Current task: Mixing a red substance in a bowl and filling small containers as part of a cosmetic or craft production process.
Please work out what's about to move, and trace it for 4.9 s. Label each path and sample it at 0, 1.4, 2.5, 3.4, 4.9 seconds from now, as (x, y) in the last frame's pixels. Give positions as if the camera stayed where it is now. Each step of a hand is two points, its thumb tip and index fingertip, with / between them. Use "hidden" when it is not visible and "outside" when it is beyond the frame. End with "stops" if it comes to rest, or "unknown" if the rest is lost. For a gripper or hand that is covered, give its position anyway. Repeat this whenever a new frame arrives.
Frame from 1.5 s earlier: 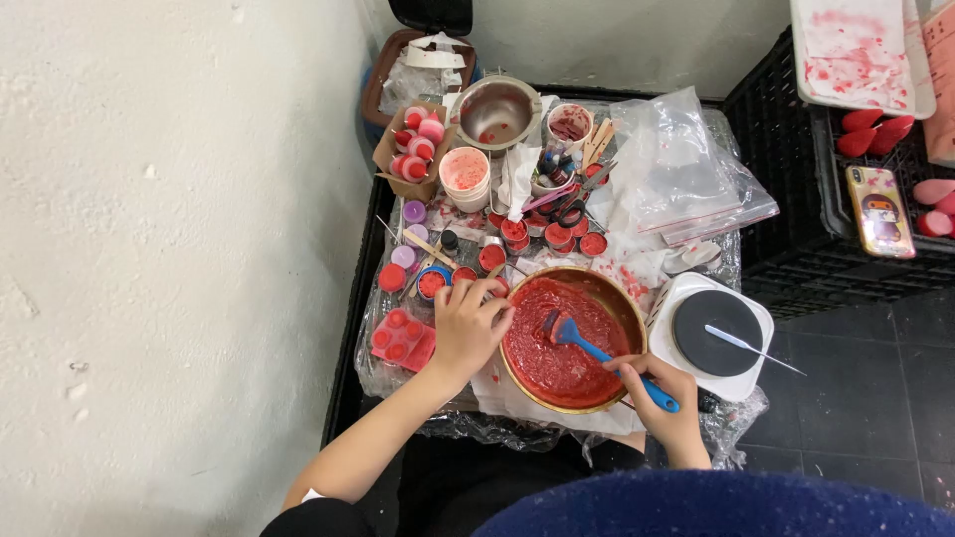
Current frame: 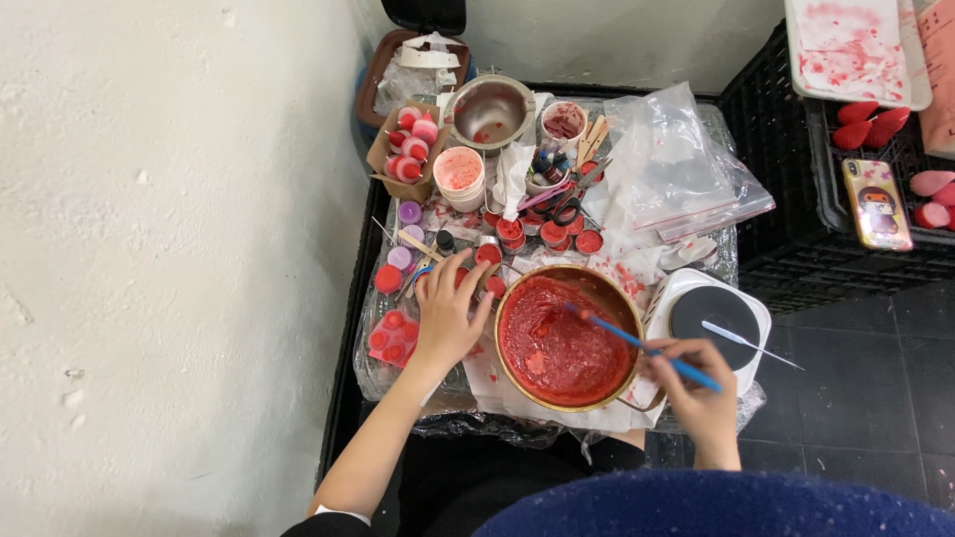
blue silicone spatula: (645, 346) (603, 305) (566, 311) (572, 316) (618, 338)
left hand: (491, 295)/(485, 262) (484, 309)/(479, 290) (486, 312)/(479, 298) (500, 311)/(480, 302) (501, 324)/(485, 298)
right hand: (657, 359)/(660, 354) (597, 303)/(603, 294) (566, 314)/(560, 313) (586, 301)/(576, 317) (642, 329)/(628, 336)

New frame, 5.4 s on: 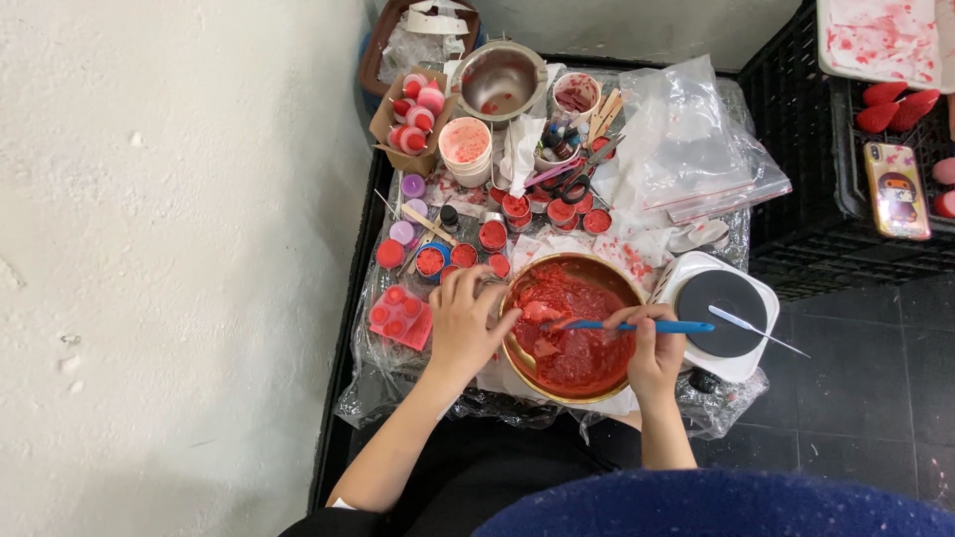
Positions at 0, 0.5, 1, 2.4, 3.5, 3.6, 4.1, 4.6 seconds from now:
blue silicone spatula: (627, 325) (600, 295) (592, 285) (621, 366) (613, 333) (615, 354) (605, 325) (631, 333)
left hand: (517, 315)/(503, 289) (498, 302)/(496, 269) (485, 309)/(497, 276) (504, 332)/(499, 298) (504, 339)/(481, 321) stops
right hand: (644, 318)/(634, 319) (606, 287)/(592, 285) (603, 276)/(587, 279) (620, 365)/(613, 370) (608, 337)/(601, 338) (618, 341)/(615, 367) (599, 323)/(594, 333) (633, 313)/(629, 344)

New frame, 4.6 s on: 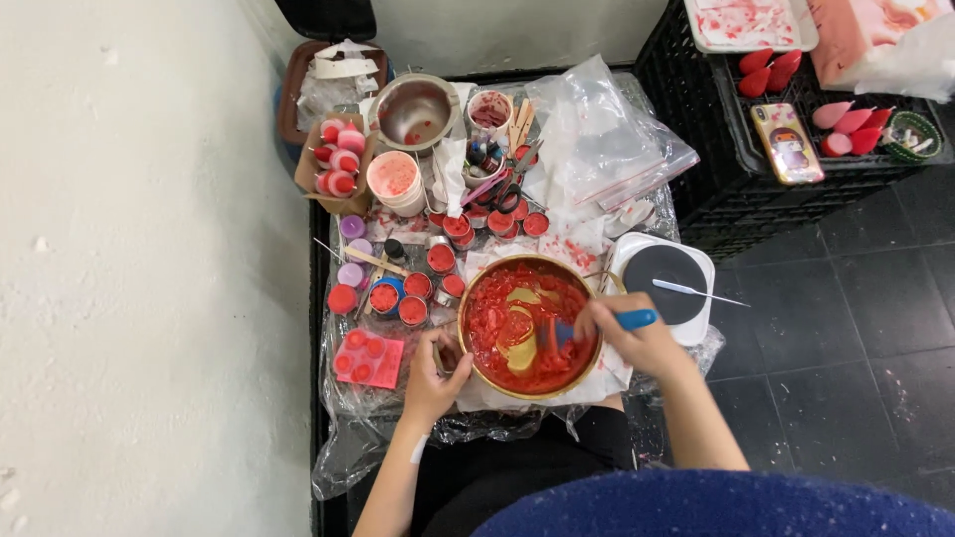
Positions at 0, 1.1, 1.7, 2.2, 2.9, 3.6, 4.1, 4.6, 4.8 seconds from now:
blue silicone spatula: (594, 327) (594, 299) (601, 335) (594, 342) (633, 322) (582, 271) (572, 284) (586, 291) (591, 293)
left hand: (471, 357)/(450, 342) (492, 378)/(440, 350) (495, 381)/(445, 350) (500, 384)/(451, 353) (499, 383)/(451, 352) (484, 371)/(450, 356) stops
right hand: (591, 308)/(594, 338) (586, 306)/(599, 292) (594, 331)/(609, 334) (604, 334)/(605, 339) (670, 327)/(655, 322) (581, 278)/(584, 266) (567, 299)/(569, 284) (581, 305)/(585, 291) (580, 297)/(593, 290)

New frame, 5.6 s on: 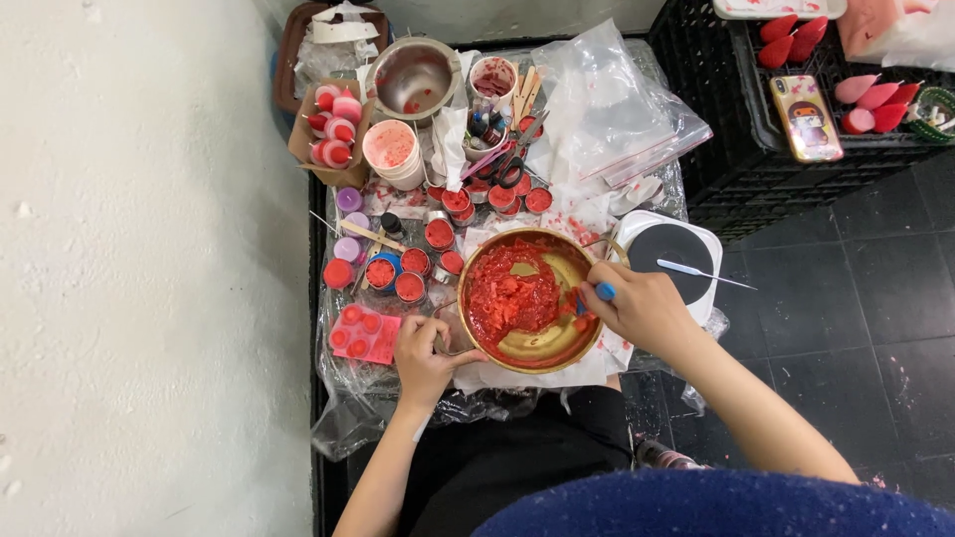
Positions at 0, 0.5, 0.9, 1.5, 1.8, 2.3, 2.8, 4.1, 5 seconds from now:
blue silicone spatula: (592, 297) (580, 334) (561, 341) (548, 316) (606, 307) (585, 319) (582, 330) (586, 312) (616, 328)
left hand: (488, 357)/(442, 344) (494, 355)/(449, 347) (511, 370)/(466, 362) (516, 385)/(474, 376) (490, 370)/(460, 359) (478, 366)/(457, 336) (477, 369)/(455, 341) stops
right hand: (581, 290)/(597, 288) (576, 315)/(588, 330) (556, 319)/(556, 336) (550, 300)/(547, 309) (617, 293)/(609, 295) (589, 309)/(580, 310) (585, 321)/(576, 323) (588, 297)/(587, 314) (624, 305)/(610, 316)

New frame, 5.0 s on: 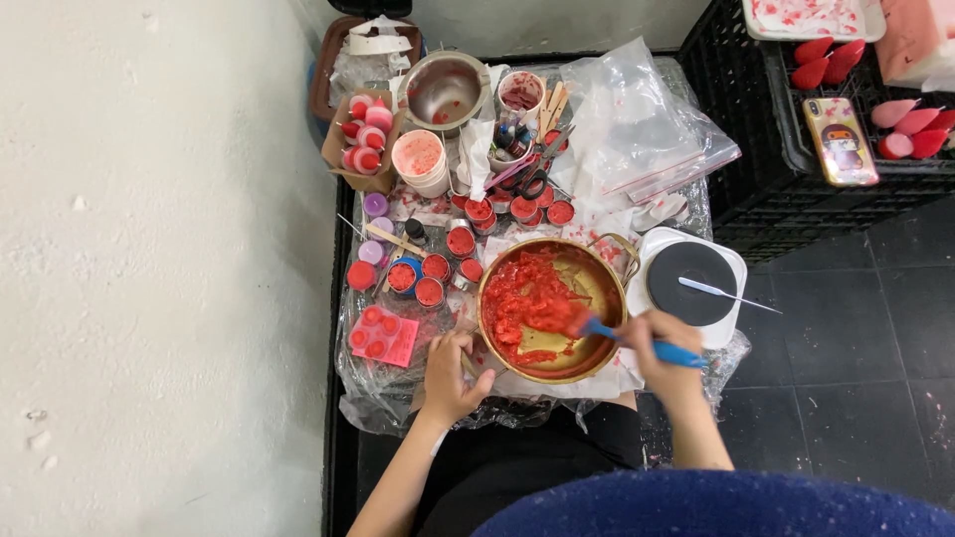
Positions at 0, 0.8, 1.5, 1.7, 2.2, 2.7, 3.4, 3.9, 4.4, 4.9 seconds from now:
blue silicone spatula: (634, 340) (582, 299) (634, 344) (576, 345) (638, 321) (582, 332) (597, 328) (635, 341) (615, 366) (617, 364)
left hand: (491, 373)/(470, 348) (494, 373)/(473, 348) (493, 373)/(470, 346) (496, 373)/(474, 346) (496, 371)/(473, 345) (497, 372)/(474, 345) (494, 369)/(475, 342) (474, 362)/(473, 342) (648, 219)/(647, 213) (675, 222)/(678, 199)
right hand: (643, 317)/(628, 328) (587, 284)/(589, 291) (634, 314)/(622, 341) (564, 354)/(571, 351) (639, 292)/(623, 319) (575, 328)/(586, 329) (580, 323)/(577, 339) (635, 319)/(626, 340) (602, 359)/(605, 368) (604, 365)/(608, 366)

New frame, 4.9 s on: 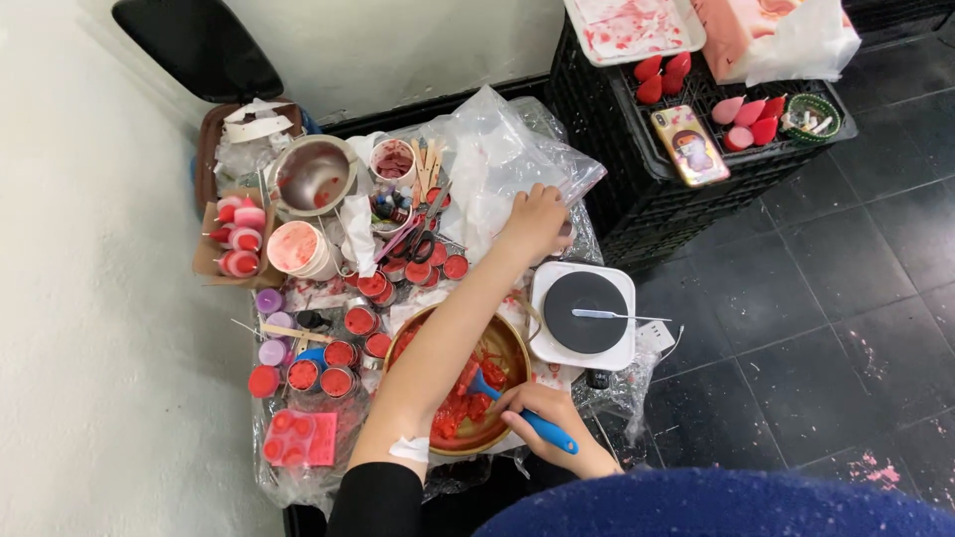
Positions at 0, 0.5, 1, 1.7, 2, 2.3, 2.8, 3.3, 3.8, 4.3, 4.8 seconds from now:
blue silicone spatula: (516, 412) (541, 396) (554, 388) (503, 389) (536, 370) (552, 358) (545, 364) (546, 365) (541, 387) (522, 395) (566, 366)
small metal cup: hidden (457, 257) (365, 409) (370, 414) (381, 404) (412, 378) (431, 356) (420, 359) stops
left hand: (562, 246)/(559, 223) (470, 271)/(471, 233) (384, 415)/(362, 386) (386, 426)/(355, 391) (392, 418)/(364, 386) (421, 397)/(387, 351) (441, 377)/(405, 337) (428, 379)/(399, 347) (431, 379)/(401, 345) (428, 376)/(404, 348) (412, 375)/(399, 342)
right hand: (504, 416)/(509, 415) (540, 394)/(540, 385) (571, 384)/(563, 378) (525, 381)/(517, 388) (569, 366)/(558, 370) (596, 369)/(582, 369) (594, 372)/(576, 370) (599, 378)/(583, 376) (572, 402)/(560, 394) (555, 420)/(545, 417) (614, 379)/(592, 379)

